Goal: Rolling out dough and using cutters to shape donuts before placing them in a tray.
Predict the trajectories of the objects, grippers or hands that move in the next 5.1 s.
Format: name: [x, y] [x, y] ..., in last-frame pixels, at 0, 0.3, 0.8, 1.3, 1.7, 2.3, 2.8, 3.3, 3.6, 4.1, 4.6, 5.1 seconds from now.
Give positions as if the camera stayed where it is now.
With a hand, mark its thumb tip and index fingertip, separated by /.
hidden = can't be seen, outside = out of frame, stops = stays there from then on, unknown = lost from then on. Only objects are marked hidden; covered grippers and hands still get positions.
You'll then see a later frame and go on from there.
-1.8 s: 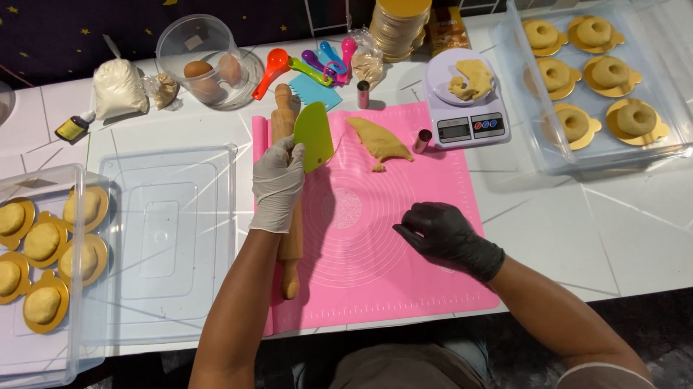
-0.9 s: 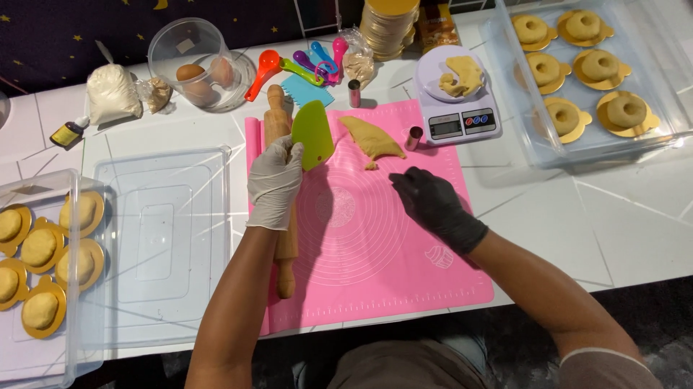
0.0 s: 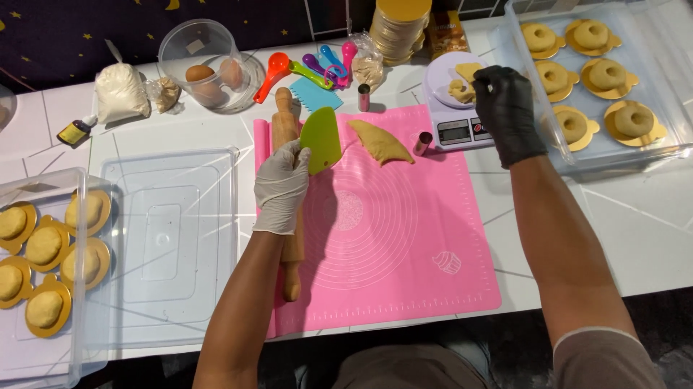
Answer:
green dough scraper: [322, 139] [322, 141] [321, 141] [317, 142] [318, 144] [318, 144] [316, 145] [326, 153] [345, 143] stops
lumpy portion of dough: [465, 83] [465, 83] [465, 83] [465, 83] [465, 83] [465, 83] [468, 81] [462, 78] [465, 77] [477, 73] [393, 225] [382, 231]
left hand: [303, 151]/[305, 143] [308, 150]/[306, 146] [306, 150]/[304, 146] [304, 150]/[303, 145] [306, 152]/[304, 147] [306, 152]/[303, 147] [299, 154]/[302, 147] [303, 147]/[300, 129] [319, 137]/[320, 124] [330, 146]/[328, 146] [346, 220]/[344, 201] [322, 196]/[314, 176]
right hand: [482, 80]/[478, 74] [454, 170]/[450, 166] [411, 239]/[411, 240] [412, 238]/[409, 238] [413, 239]/[411, 237] [413, 237]/[410, 235] [460, 99]/[460, 70] [455, 90]/[461, 75] [465, 82]/[465, 76] [481, 67]/[486, 58] [397, 220]/[392, 206] [384, 244]/[372, 222]

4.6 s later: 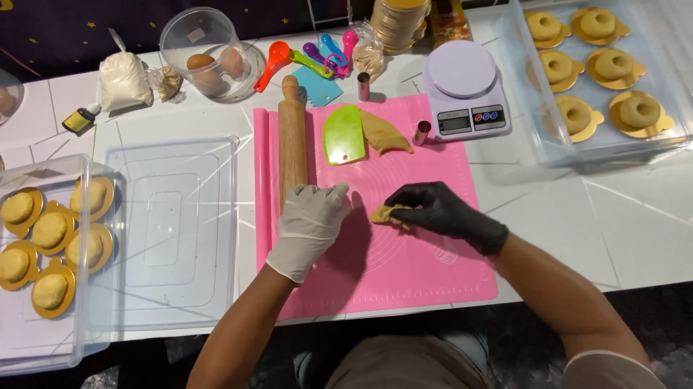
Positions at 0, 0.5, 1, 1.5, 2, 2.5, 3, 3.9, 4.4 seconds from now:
wooden rolling pin: [293, 179] [293, 179] [284, 176] [283, 178] [287, 180] [289, 184] [293, 181] [320, 225] [400, 257]
lumpy portion of dough: [390, 216] [380, 223] [387, 230] [388, 235] [391, 226] [385, 233] [389, 231] stops
left hand: [345, 212]/[342, 193] [320, 187]/[312, 166] [306, 188]/[285, 160] [295, 184]/[271, 159] [291, 189]/[273, 161] [259, 186]/[293, 144] [271, 156]/[309, 145] [283, 224]/[297, 195] [377, 285]/[369, 238]
right hand: [394, 211]/[390, 197] [382, 236]/[370, 213] [377, 254]/[368, 224] [386, 255]/[376, 231] [386, 240]/[378, 218] [384, 249]/[378, 231] [388, 268]/[381, 230] [424, 291]/[413, 234] [485, 270]/[473, 234]

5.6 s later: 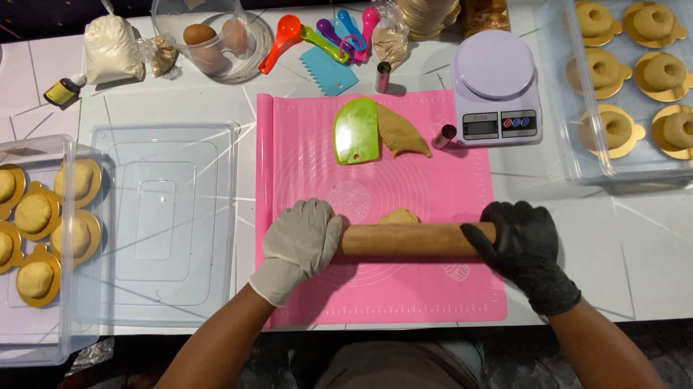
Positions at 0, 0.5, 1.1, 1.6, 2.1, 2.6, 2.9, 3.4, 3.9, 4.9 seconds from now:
wooden rolling pin: [409, 240] [406, 205] [410, 280] [405, 238] [399, 208] [402, 259] [401, 271] [401, 214] [412, 265] [414, 268]
lumpy portion of dough: [400, 219] [400, 219] [404, 259] [399, 249] [399, 212] [404, 278] [406, 257] [400, 222] [407, 254] [410, 262]
left hand: [339, 223]/[327, 223] [339, 170]/[323, 190] [351, 300]/[339, 261] [343, 227]/[331, 209] [345, 210]/[329, 193] [338, 274]/[339, 244] [348, 297]/[335, 255] [341, 190]/[325, 177] [352, 291]/[342, 237] [333, 276]/[354, 247]
right hand: [462, 234]/[487, 226] [476, 170]/[496, 195] [459, 297]/[479, 255] [458, 227]/[475, 182] [456, 199]/[469, 180] [458, 280]/[478, 248] [462, 281]/[471, 242] [461, 185]/[474, 172] [467, 277]/[482, 227] [466, 288]/[475, 249]

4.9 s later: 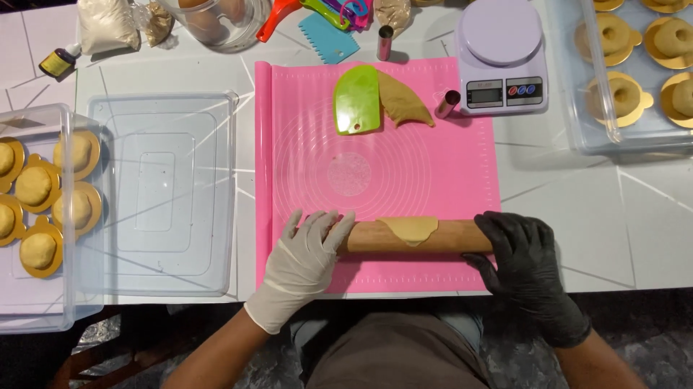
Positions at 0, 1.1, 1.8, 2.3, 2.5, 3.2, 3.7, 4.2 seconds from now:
wooden rolling pin: [414, 236] [405, 212] [407, 182] [408, 237] [412, 231] [402, 169] [408, 217] [410, 207]
lumpy portion of dough: [410, 229] [408, 196] [410, 209] [411, 219] [409, 214] [402, 181] [411, 201] [413, 190]
left hand: [333, 244]/[354, 214] [353, 205]/[339, 193] [355, 169]/[334, 173] [342, 252]/[354, 219] [355, 252]/[347, 211] [343, 141]/[331, 116] [350, 235]/[341, 192] [349, 206]/[343, 158]
right hand: [466, 256]/[475, 216] [450, 225]/[466, 185] [451, 185]/[474, 167] [457, 254]/[467, 213] [461, 254]/[475, 195] [467, 149]/[504, 87] [464, 238]/[480, 196] [465, 216]/[488, 161]

